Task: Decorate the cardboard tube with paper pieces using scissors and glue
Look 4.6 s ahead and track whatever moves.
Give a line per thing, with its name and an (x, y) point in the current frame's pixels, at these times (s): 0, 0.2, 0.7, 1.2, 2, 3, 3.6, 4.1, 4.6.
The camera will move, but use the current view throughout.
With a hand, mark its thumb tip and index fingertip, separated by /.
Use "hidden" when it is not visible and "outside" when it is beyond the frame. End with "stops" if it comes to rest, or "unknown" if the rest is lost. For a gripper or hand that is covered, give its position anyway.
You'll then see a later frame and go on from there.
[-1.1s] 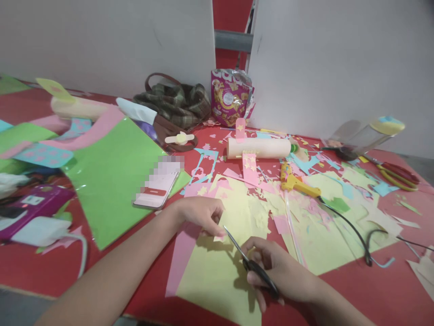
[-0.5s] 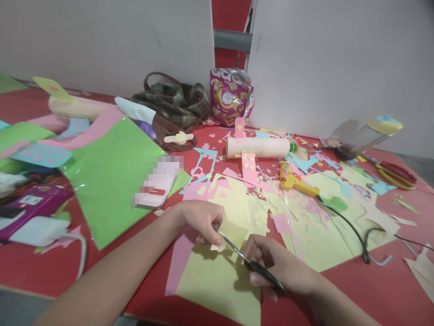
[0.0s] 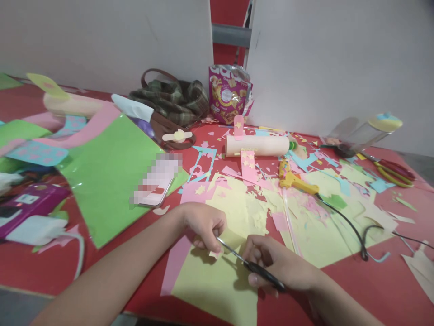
black-handled scissors: (248, 264) (248, 265) (250, 259) (270, 219) (277, 220) (279, 218) (270, 226) (271, 224) (275, 225)
small yellow paper piece: (216, 253) (214, 256) (216, 252) (243, 222) (256, 231) (256, 228) (252, 233) (246, 194) (263, 188)
left hand: (217, 255)/(211, 256) (216, 260)/(208, 258) (223, 256)/(208, 253) (248, 219)/(235, 226) (257, 230)/(245, 243) (258, 225)/(244, 242) (249, 232)/(240, 245) (247, 191)/(235, 203) (261, 184)/(252, 197)
right hand: (247, 290)/(248, 266) (246, 290)/(246, 266) (247, 281)/(249, 261) (262, 223)/(268, 215) (258, 225)/(271, 214) (259, 225)/(273, 214) (254, 232)/(265, 216) (265, 233)/(258, 210) (293, 251)/(259, 207)

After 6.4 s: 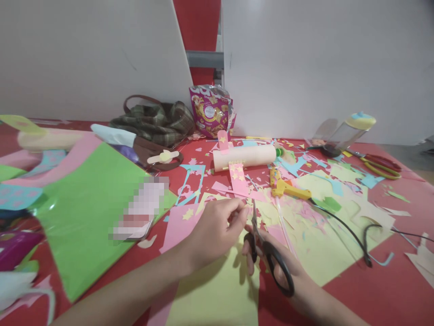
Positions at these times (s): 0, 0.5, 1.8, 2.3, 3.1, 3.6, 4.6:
black-handled scissors: (261, 244) (260, 244) (259, 244) (258, 243) (285, 231) (286, 231) (264, 248)
small yellow paper piece: (250, 209) (249, 208) (249, 209) (250, 210) (263, 237) (264, 237) (249, 216)
left hand: (247, 209)/(241, 226) (246, 209)/(241, 225) (246, 210)/(239, 226) (247, 210)/(239, 228) (262, 234)/(252, 251) (261, 240)/(252, 256) (249, 212)/(242, 228)
right hand: (275, 271)/(249, 229) (275, 270)/(248, 231) (270, 268)/(247, 230) (270, 266)/(246, 229) (264, 236)/(273, 223) (265, 236)/(274, 222) (266, 265)/(248, 233)

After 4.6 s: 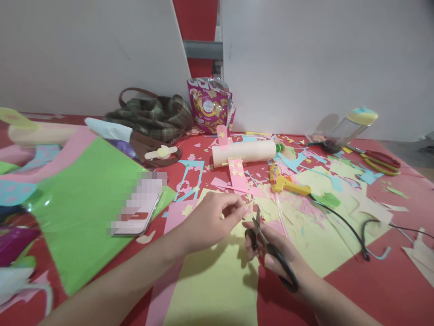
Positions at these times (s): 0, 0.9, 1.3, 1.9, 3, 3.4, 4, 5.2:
black-handled scissors: (264, 244) (263, 243) (263, 242) (264, 241) (262, 241) (262, 240) (261, 239) (281, 230)
small yellow paper piece: (248, 211) (252, 219) (253, 220) (256, 222) (258, 223) (258, 223) (259, 221) (260, 240)
left hand: (249, 208)/(241, 223) (250, 217)/(246, 232) (252, 216)/(250, 232) (259, 217)/(254, 235) (259, 218)/(256, 239) (259, 217)/(257, 238) (259, 216)/(256, 236) (257, 241)/(249, 253)
right hand: (266, 260)/(247, 229) (267, 258)/(243, 243) (265, 256)/(246, 252) (267, 254)/(251, 256) (264, 252)/(246, 246) (263, 252)/(247, 251) (261, 251)/(252, 254) (259, 236)/(268, 220)

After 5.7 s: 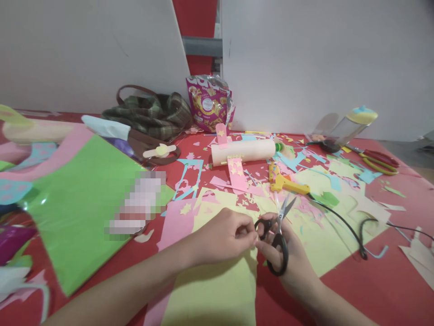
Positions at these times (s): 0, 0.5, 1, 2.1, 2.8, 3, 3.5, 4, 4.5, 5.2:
black-handled scissors: (277, 231) (280, 229) (279, 229) (255, 233) (256, 241) stops
small yellow paper piece: (257, 238) (258, 232) (257, 233) (232, 193) (238, 198) (240, 201) (244, 208) stops
left hand: (254, 233)/(253, 247) (260, 232)/(251, 247) (256, 228)/(250, 242) (235, 191)/(227, 206) (238, 196)/(231, 212) (241, 199)/(232, 215) (244, 205)/(237, 221) (243, 207)/(237, 223) (242, 206)/(237, 223) (242, 206)/(231, 222)
right hand: (257, 240)/(263, 221) (259, 234)/(267, 218) (259, 236)/(264, 218) (258, 258)/(260, 246) (278, 277)/(255, 248) (279, 279)/(253, 250) (279, 285)/(255, 255) (280, 283)/(256, 254) (277, 284)/(256, 253) (270, 276)/(257, 254)

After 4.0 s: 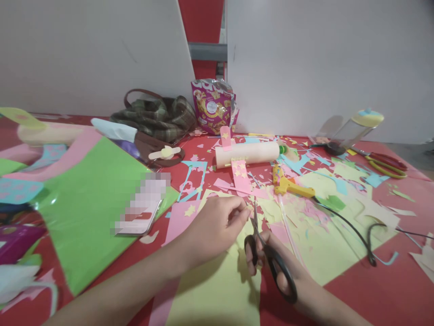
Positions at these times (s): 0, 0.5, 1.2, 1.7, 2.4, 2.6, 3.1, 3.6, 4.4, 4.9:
left hand: (249, 210)/(242, 226) (248, 209)/(243, 226) (247, 209)/(237, 225) (247, 209)/(242, 224) (246, 212)/(241, 225) (247, 211)/(242, 225) (251, 210)/(245, 226) (254, 212)/(245, 227) (255, 213)/(247, 229) (257, 214)/(249, 231)
right hand: (288, 288)/(262, 257) (285, 289)/(261, 256) (278, 281)/(263, 257) (281, 278)/(264, 258) (281, 275)/(264, 256) (280, 275)/(263, 256) (278, 274)/(264, 256) (275, 270)/(262, 253) (273, 268)/(261, 255) (271, 269)/(259, 253)

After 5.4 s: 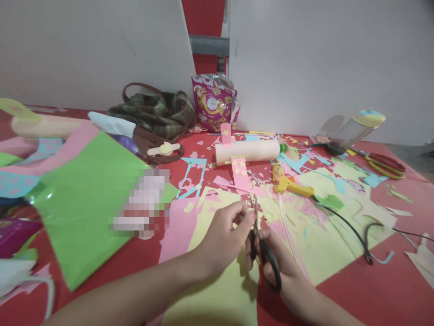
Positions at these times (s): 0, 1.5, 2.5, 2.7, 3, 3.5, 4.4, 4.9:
black-handled scissors: (259, 240) (281, 226) (277, 230) (280, 227) (282, 227) (264, 237) (260, 243) (260, 243)
small yellow paper piece: (253, 213) (263, 238) (261, 240) (261, 237) (264, 234) (249, 208) (250, 212) (249, 211)
left hand: (257, 212)/(249, 229) (263, 233)/(253, 246) (258, 238)/(254, 250) (256, 226)/(252, 241) (266, 232)/(256, 248) (250, 207)/(241, 221) (250, 211)/(240, 226) (249, 212)/(236, 226)
right hand: (269, 266)/(259, 253) (267, 236)/(275, 228) (260, 240)/(273, 230) (262, 237)/(276, 229) (265, 234)/(278, 227) (272, 275)/(265, 240) (284, 284)/(260, 246) (280, 283)/(259, 247)

